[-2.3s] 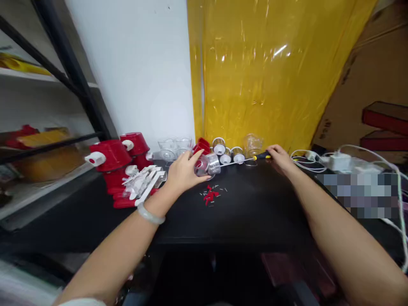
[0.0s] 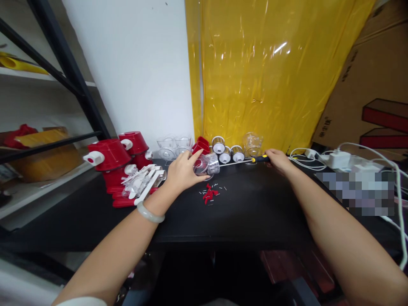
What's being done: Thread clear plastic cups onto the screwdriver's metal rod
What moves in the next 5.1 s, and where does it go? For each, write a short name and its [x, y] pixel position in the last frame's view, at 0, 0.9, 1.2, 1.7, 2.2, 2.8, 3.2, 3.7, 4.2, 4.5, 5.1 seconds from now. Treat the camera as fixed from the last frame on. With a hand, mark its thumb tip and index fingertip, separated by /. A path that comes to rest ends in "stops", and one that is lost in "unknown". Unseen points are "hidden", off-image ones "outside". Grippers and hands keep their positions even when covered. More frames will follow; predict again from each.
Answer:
right hand: [263, 151]/[264, 155] [263, 144]/[265, 149] [264, 145]/[265, 150] [263, 145]/[265, 150] [265, 145]/[264, 155] [273, 146]/[271, 144] [278, 138]/[269, 143] [269, 146]/[268, 150] [277, 139]/[271, 148] [266, 145]/[270, 148] [266, 142]/[267, 150]

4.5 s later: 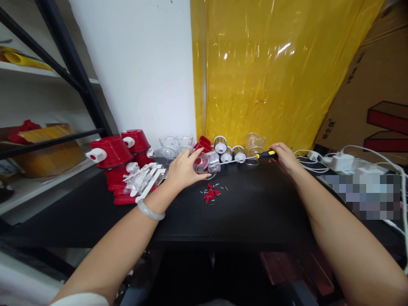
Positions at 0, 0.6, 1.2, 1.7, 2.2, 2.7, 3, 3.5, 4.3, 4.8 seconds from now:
right hand: [269, 146]/[272, 149] [269, 143]/[269, 151] [275, 139]/[271, 151] [277, 144]/[276, 145] [270, 145]/[275, 147] [271, 140]/[272, 149] [276, 145]/[278, 143] [271, 144]/[274, 146] [271, 147]/[272, 143] [270, 142]/[274, 146]

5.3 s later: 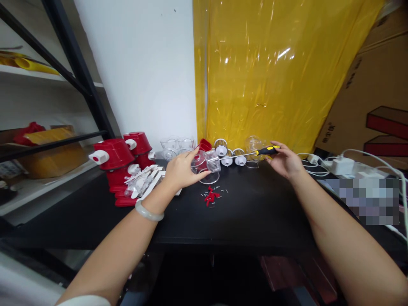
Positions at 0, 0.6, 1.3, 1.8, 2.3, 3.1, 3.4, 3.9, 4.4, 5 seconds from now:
right hand: [275, 148]/[274, 143] [276, 144]/[276, 146] [278, 146]/[276, 145] [278, 145]/[276, 149] [280, 145]/[278, 148] [274, 143]/[274, 152] [281, 145]/[279, 147] [278, 146]/[278, 147] [275, 142]/[276, 148] [272, 144]/[273, 152]

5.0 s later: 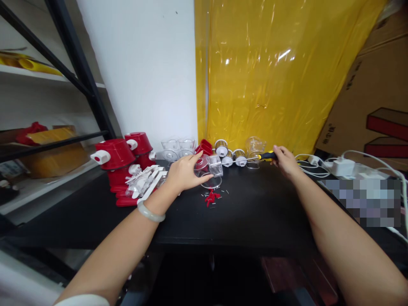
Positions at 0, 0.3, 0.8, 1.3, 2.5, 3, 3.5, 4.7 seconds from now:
right hand: [272, 145]/[273, 153] [272, 149]/[274, 148] [275, 148]/[273, 148] [276, 148]/[275, 150] [274, 145]/[277, 148] [275, 145]/[278, 147] [274, 144]/[276, 150] [287, 143]/[282, 146]

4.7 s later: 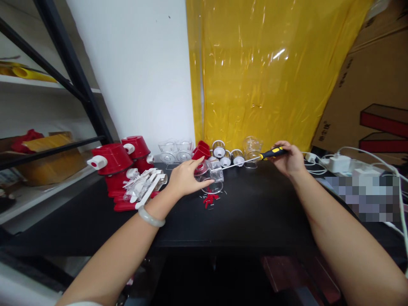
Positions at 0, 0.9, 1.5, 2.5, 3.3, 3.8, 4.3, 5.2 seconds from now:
right hand: [282, 142]/[278, 145] [272, 145]/[272, 146] [275, 143]/[270, 149] [277, 143]/[272, 150] [270, 149]/[273, 150] [268, 147]/[272, 153] [271, 145]/[270, 153] [268, 150]/[271, 149]

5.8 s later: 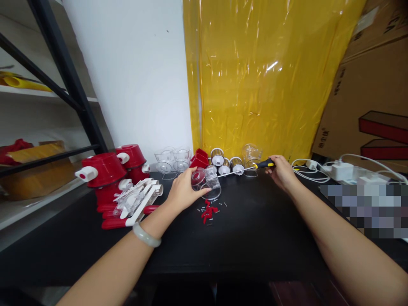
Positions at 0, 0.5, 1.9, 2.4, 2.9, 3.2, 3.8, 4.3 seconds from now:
left hand: [209, 189]/[198, 170] [209, 189]/[198, 170] [209, 190]/[198, 169] [209, 189]/[199, 169] [210, 190]/[199, 169] [209, 190]/[199, 169] [209, 190]/[199, 170] [209, 189]/[197, 180]
right hand: [268, 156]/[272, 158] [269, 153]/[272, 159] [269, 155]/[272, 159] [271, 154]/[274, 159] [271, 155]/[273, 159] [275, 158]/[273, 156] [281, 154]/[278, 156] [270, 155]/[274, 159]

